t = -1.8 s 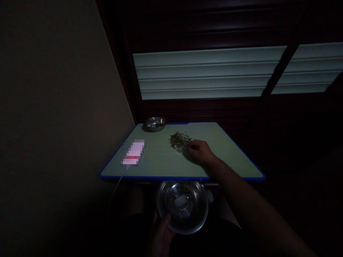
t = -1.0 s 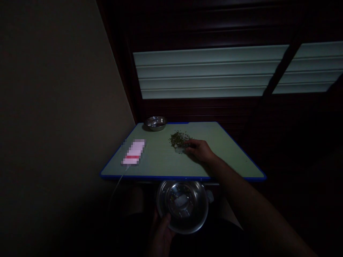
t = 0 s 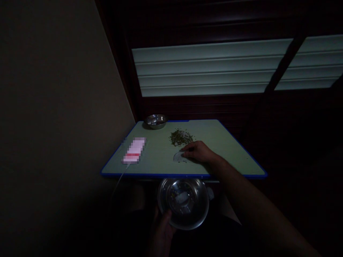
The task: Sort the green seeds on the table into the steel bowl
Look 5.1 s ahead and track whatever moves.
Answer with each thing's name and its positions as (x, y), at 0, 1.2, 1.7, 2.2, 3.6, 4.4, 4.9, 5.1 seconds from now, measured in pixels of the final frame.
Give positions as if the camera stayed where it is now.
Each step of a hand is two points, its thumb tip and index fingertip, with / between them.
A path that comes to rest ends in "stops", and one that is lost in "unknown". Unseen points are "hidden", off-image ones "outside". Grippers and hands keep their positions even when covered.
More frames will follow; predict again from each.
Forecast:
clear plastic scraper: (179, 156) (180, 169) (182, 149) (187, 140) (186, 143) (186, 144) (184, 144) (186, 142)
right hand: (182, 156)/(181, 152) (182, 169)/(184, 165) (184, 146)/(187, 148) (193, 143)/(191, 144) (191, 146)/(189, 147) stops

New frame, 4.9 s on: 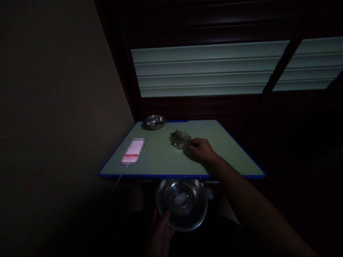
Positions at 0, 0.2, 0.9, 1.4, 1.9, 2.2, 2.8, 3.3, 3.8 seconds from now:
clear plastic scraper: (183, 145) (185, 143) (182, 144) (184, 145) (182, 145) (181, 145) (178, 149) (175, 153) (175, 161)
right hand: (189, 146)/(188, 148) (189, 145)/(187, 146) (187, 146)/(185, 147) (189, 146)/(188, 148) (188, 147)/(186, 148) (187, 147)/(185, 148) (185, 151)/(182, 148) (182, 155)/(177, 146) (181, 163)/(177, 155)

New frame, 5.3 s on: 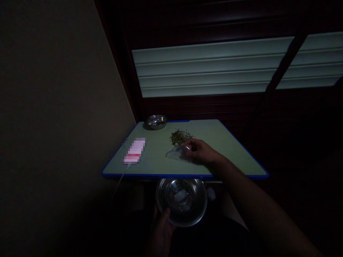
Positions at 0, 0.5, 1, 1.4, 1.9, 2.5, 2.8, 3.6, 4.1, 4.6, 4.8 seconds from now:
clear plastic scraper: (181, 151) (187, 140) (186, 140) (186, 142) (185, 144) stops
right hand: (185, 156)/(184, 148) (194, 143)/(191, 142) (190, 144)/(188, 143) (190, 144)/(187, 144) (191, 145)/(188, 144) (192, 145)/(189, 145) (192, 145)/(189, 145) (191, 146)/(188, 147) stops

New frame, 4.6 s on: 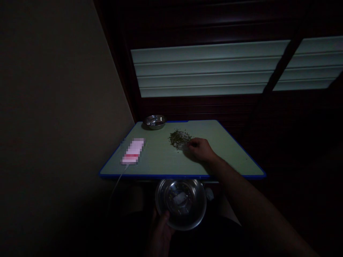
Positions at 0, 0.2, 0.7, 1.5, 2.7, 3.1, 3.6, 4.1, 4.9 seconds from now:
clear plastic scraper: (184, 145) (183, 145) (182, 146) (179, 150) (172, 161) (174, 167) (175, 160) (173, 168) (177, 157)
right hand: (189, 147)/(186, 147) (188, 147)/(186, 147) (188, 147)/(185, 147) (186, 151)/(184, 152) (178, 161)/(175, 158) (180, 165)/(176, 162) (182, 164)/(181, 158) (181, 170)/(178, 164) (182, 159)/(182, 156)

